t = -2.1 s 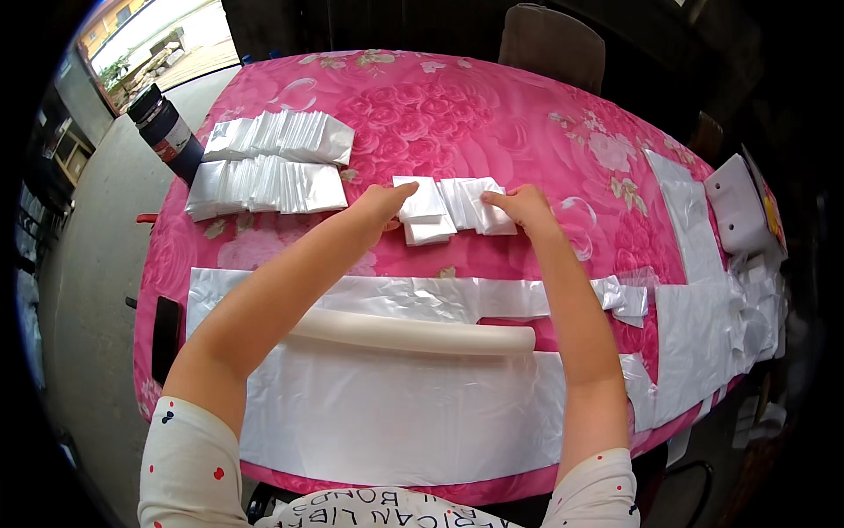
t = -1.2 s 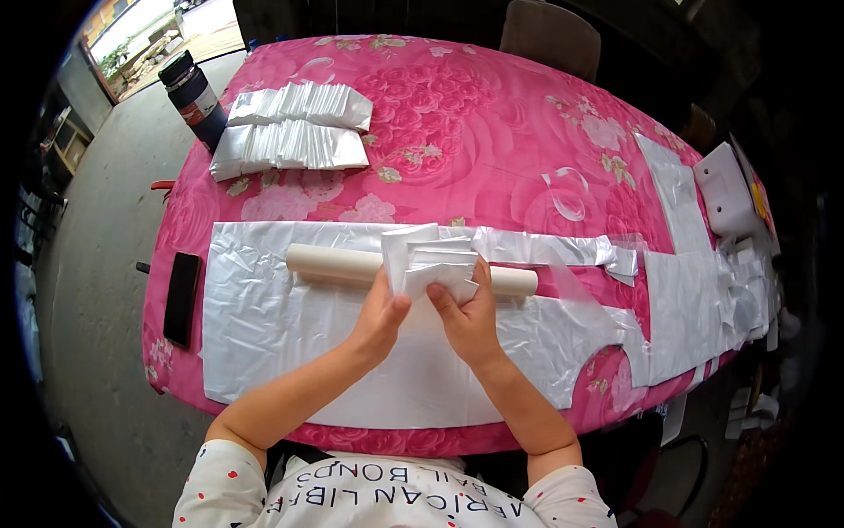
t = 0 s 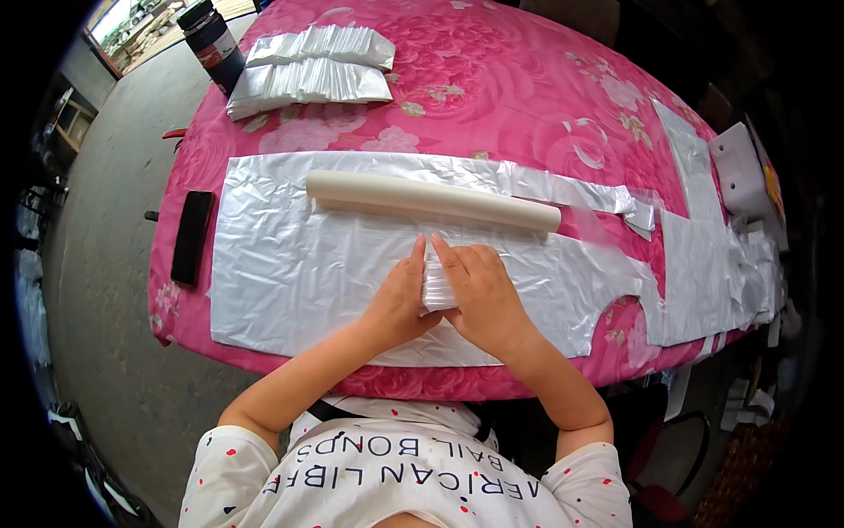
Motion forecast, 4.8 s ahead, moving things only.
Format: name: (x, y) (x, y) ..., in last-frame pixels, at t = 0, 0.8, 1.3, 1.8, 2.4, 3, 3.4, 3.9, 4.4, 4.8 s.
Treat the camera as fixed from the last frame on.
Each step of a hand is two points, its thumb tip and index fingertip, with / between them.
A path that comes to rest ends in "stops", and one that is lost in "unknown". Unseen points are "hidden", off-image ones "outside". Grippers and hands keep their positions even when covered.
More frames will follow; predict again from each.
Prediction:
bunch of folded white plastic packets: (438, 281) (450, 309) (456, 301) (466, 94) (398, 46) (399, 48) (405, 48) (414, 50) stops
white plastic tube: (435, 199) (435, 199) (435, 199) (435, 199) (435, 199) (435, 199) (435, 199) (435, 199) (431, 249) (480, 270)
left hand: (442, 310)/(419, 237) (435, 351)/(421, 264) (435, 336)/(451, 291) (455, 129)/(461, 85) (403, 58)/(375, 47) (411, 59)/(380, 46) (403, 65)/(381, 37) (370, 229)/(363, 167) (453, 340)/(448, 276) (491, 352)/(504, 296)
right hand: (448, 300)/(434, 239) (456, 323)/(483, 264) (450, 324)/(468, 313) (466, 122)/(478, 104) (399, 86)/(410, 54) (389, 78)/(428, 44) (396, 79)/(442, 42) (441, 161)/(450, 124) (468, 332)/(479, 291) (593, 297)/(604, 269)

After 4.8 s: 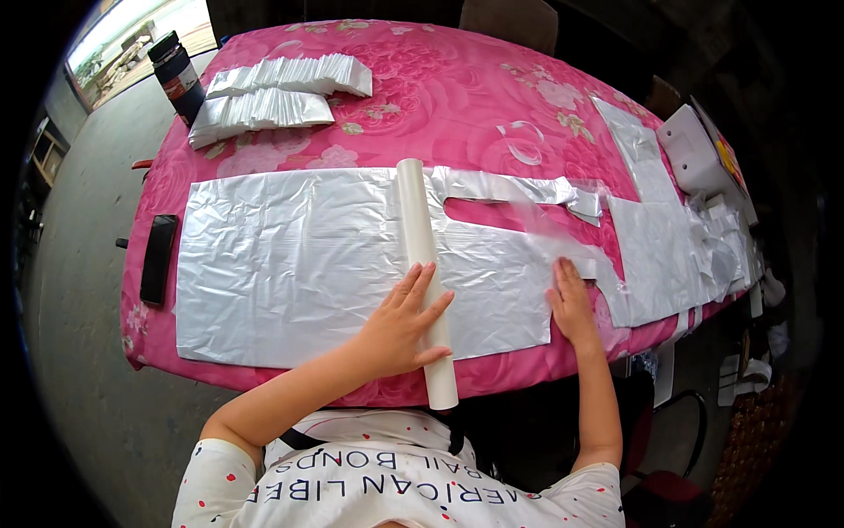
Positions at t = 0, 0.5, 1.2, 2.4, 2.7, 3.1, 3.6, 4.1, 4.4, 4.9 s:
white plastic tube: (425, 271) (437, 275) (443, 281) (443, 281) (440, 287) (439, 288) (444, 297) stops
thin translucent plastic apron: (376, 267) (386, 265) (396, 261) (401, 280) (358, 277) (348, 277) (352, 265) (352, 265) (342, 264) (341, 263)
left hand: (446, 350)/(451, 293) (466, 352)/(468, 303) (410, 278)/(422, 267) (389, 314)/(396, 304) (284, 276)/(282, 277) (273, 302)/(277, 284) (361, 291)/(372, 264) (420, 309)/(415, 265) (419, 308)/(416, 267) unknown
right hand: (550, 290)/(557, 262) (586, 269)/(597, 251) (428, 342)/(430, 330) (342, 422)/(319, 392) (442, 388)/(472, 361) (440, 393)/(461, 387) (439, 402)/(456, 398) (431, 332)/(458, 340) (433, 190)/(425, 201) (581, 146)/(576, 129)

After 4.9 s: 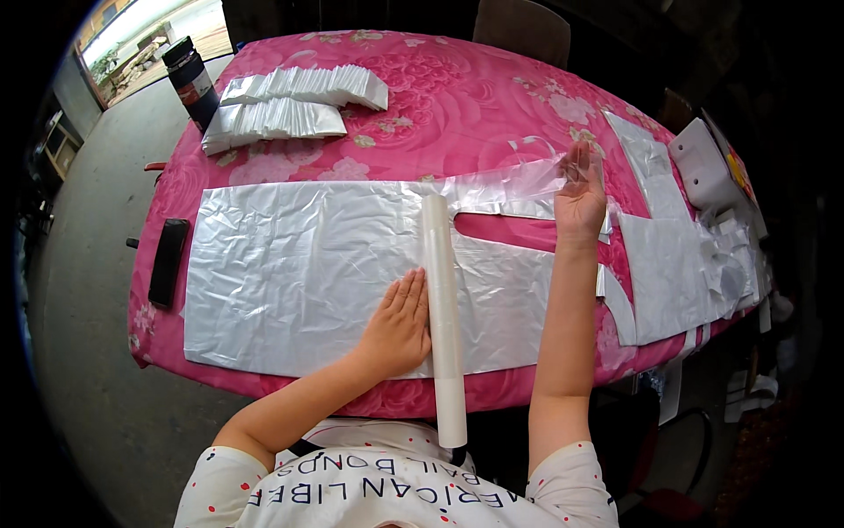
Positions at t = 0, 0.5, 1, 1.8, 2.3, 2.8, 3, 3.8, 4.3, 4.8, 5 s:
white plastic tube: (446, 317) (446, 317) (446, 317) (446, 317) (426, 315) (239, 343) (238, 322) (242, 283) (286, 284) (310, 285) (306, 302)
thin translucent plastic apron: (350, 275) (336, 261) (336, 276) (336, 276) (336, 276) (276, 284) (276, 273) (298, 231) (327, 241) (342, 254) (332, 269)
right hand: (592, 163)/(587, 145) (240, 301)/(248, 294) (473, 222)/(476, 180) (632, 212)/(647, 216) (433, 373)/(421, 320) (257, 359)/(242, 319) (248, 339)/(234, 305) (213, 278)/(232, 260) (257, 291)/(273, 269) (271, 323)/(291, 297) (274, 316)/(289, 295)

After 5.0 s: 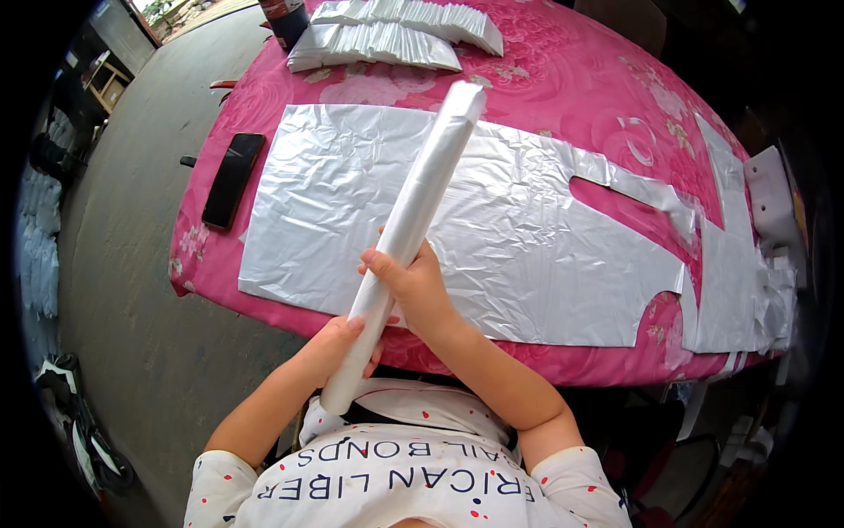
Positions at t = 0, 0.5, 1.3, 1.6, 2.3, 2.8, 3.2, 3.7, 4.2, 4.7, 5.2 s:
white plastic tube: (404, 240) (383, 310) (387, 327) (388, 352) (461, 255) (526, 214) (474, 295) (482, 148) (477, 163) stops
thin translucent plastic apron: (415, 211) (407, 277) (518, 217) (507, 226) (477, 223) (463, 244) (458, 229) (460, 247) (453, 322) (456, 324) (467, 230)
left hand: (361, 311)/(389, 324) (332, 371)/(365, 387) (314, 387)/(324, 396) (315, 380)/(326, 360) (440, 379)/(469, 319) (439, 382)/(472, 330) (445, 364)/(478, 343) (442, 371)/(473, 351) (420, 365)/(446, 347) (446, 326)/(458, 268) (466, 314)/(466, 249)
right hand: (369, 251)/(382, 230) (496, 171)/(488, 181) (597, 154)/(596, 157) (573, 152)/(573, 158) (525, 123)/(528, 118) (552, 249)/(554, 204) (514, 302)/(495, 270) (515, 163)/(501, 132) (481, 323)/(454, 292) (482, 299)/(471, 279) (479, 253)/(484, 266)

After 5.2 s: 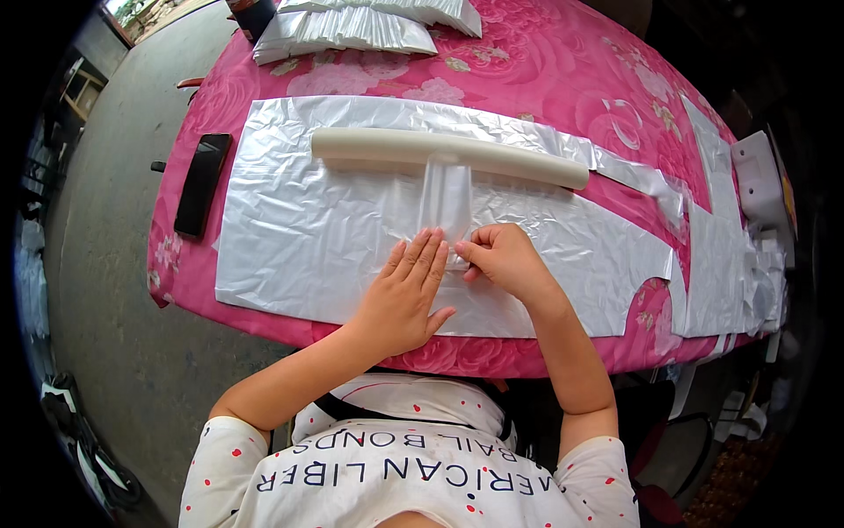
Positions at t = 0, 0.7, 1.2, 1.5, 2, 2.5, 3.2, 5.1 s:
white plastic tube: (452, 150) (452, 150) (452, 150) (452, 150) (452, 150) (452, 150) (452, 150) (472, 235)
thin translucent plastic apron: (446, 218) (450, 231) (444, 300) (435, 234) (433, 228) (439, 225) (424, 215) (503, 83)
left hand: (448, 309)/(444, 243) (426, 271)/(440, 230) (412, 310)/(435, 280) (418, 273)/(406, 231) (427, 248)/(405, 185) (465, 284)/(435, 202) (355, 372)/(369, 359) (500, 316)/(509, 250)
right hand: (458, 246)/(464, 259) (476, 242)/(458, 217) (465, 292)/(448, 280) (457, 244)/(459, 248) (450, 232)/(464, 251) (455, 246)/(468, 251) (390, 250)/(399, 195) (525, 318)/(527, 278)

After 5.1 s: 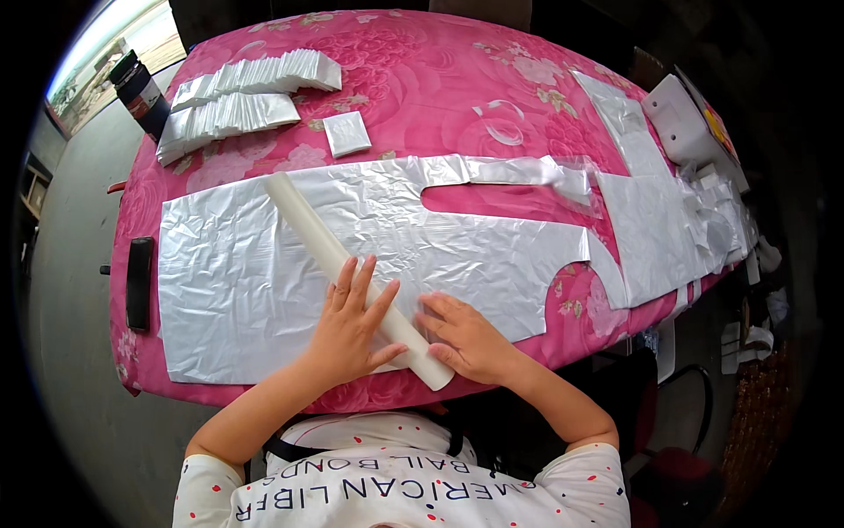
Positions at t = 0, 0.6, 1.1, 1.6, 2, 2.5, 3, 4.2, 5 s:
white plastic tube: (356, 282) (430, 294) (431, 293) (432, 297) (433, 299) (430, 302) (433, 299) (435, 295) (302, 299)
thin translucent plastic apron: (385, 251) (372, 268) (380, 274) (347, 279) (335, 274) (335, 274) (328, 271) (287, 274) (242, 295)
left hand: (404, 350)/(394, 288) (465, 376)/(464, 330) (473, 365)/(470, 302) (263, 310)/(268, 300) (286, 288)/(288, 253) (412, 318)/(405, 272) (418, 318)/(412, 270) (370, 218)/(381, 200) (212, 256)/(229, 245)
right hand: (432, 345)/(426, 308) (601, 265)/(602, 253) (522, 288)/(530, 276) (435, 401)/(466, 379) (433, 405)/(453, 393) (430, 367)/(450, 365) (453, 154)/(441, 158) (378, 318)/(370, 272) (267, 422)/(234, 389)

